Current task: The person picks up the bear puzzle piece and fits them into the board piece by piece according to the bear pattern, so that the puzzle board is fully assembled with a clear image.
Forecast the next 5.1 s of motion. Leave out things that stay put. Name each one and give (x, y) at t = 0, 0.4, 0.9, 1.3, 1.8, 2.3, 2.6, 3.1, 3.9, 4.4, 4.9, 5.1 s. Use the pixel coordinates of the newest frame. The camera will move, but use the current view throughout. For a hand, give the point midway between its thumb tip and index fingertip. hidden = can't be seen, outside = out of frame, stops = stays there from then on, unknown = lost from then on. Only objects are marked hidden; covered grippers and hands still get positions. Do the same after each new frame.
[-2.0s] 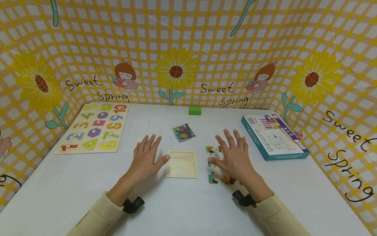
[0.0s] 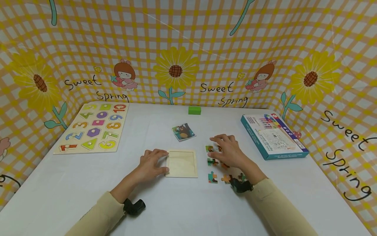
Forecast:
green and brown corner puzzle piece: (209, 149) (209, 149) (209, 149) (209, 149) (209, 149) (209, 149) (209, 149) (209, 149) (207, 147) (199, 148) (189, 151) (184, 153)
right hand: (219, 145) (220, 145) (221, 146) (220, 147) (221, 148) (222, 148) (222, 148) (221, 148) (219, 146) (211, 148) (202, 151) (198, 152)

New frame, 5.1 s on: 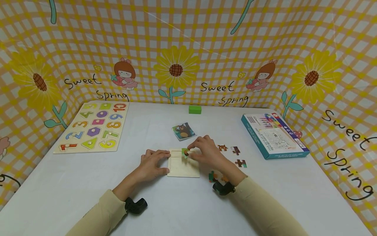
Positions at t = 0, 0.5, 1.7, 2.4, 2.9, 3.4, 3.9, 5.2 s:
green and brown corner puzzle piece: (185, 152) (179, 154) (175, 155) stops
right hand: (199, 152) (193, 154) (188, 155) (188, 154) (189, 153) (199, 149) (217, 146) (232, 147)

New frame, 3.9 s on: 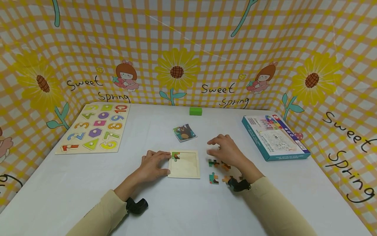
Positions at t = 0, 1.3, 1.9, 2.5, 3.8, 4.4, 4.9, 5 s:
orange-brown bear face puzzle piece: hidden (222, 149) (222, 150) (223, 149) (214, 148) (202, 152) (192, 155) (190, 155)
right hand: (217, 147) (233, 148) (234, 148) (234, 148) (225, 148) (213, 153) (204, 155) (203, 155)

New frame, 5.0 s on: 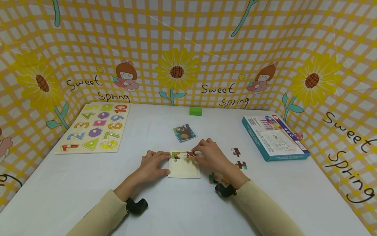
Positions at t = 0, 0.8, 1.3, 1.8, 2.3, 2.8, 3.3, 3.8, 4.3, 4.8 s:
orange-brown bear face puzzle piece: (190, 155) (185, 155) stops
left hand: (181, 163) (182, 163) (181, 163) (181, 163) (185, 157) (190, 155) stops

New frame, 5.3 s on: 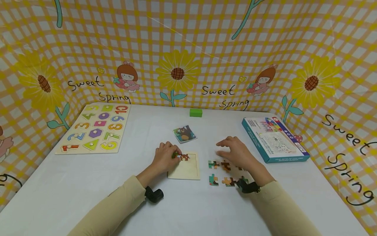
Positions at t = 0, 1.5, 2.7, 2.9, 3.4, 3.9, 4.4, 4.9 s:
dark purple corner puzzle piece: hidden (236, 153) (230, 153) (225, 152) (211, 154) (200, 156) (194, 156) (193, 157)
right hand: (226, 149) (248, 151) (242, 152) (237, 152) (224, 155) (212, 156) (207, 156) (206, 156)

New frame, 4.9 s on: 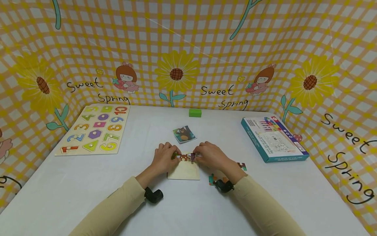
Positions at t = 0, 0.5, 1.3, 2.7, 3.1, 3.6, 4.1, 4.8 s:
left hand: (190, 156) (190, 157) (199, 156) (186, 159) (181, 163) stops
right hand: (205, 156) (204, 157) (203, 157) (203, 157) (203, 157) (203, 157) (209, 154) (222, 162)

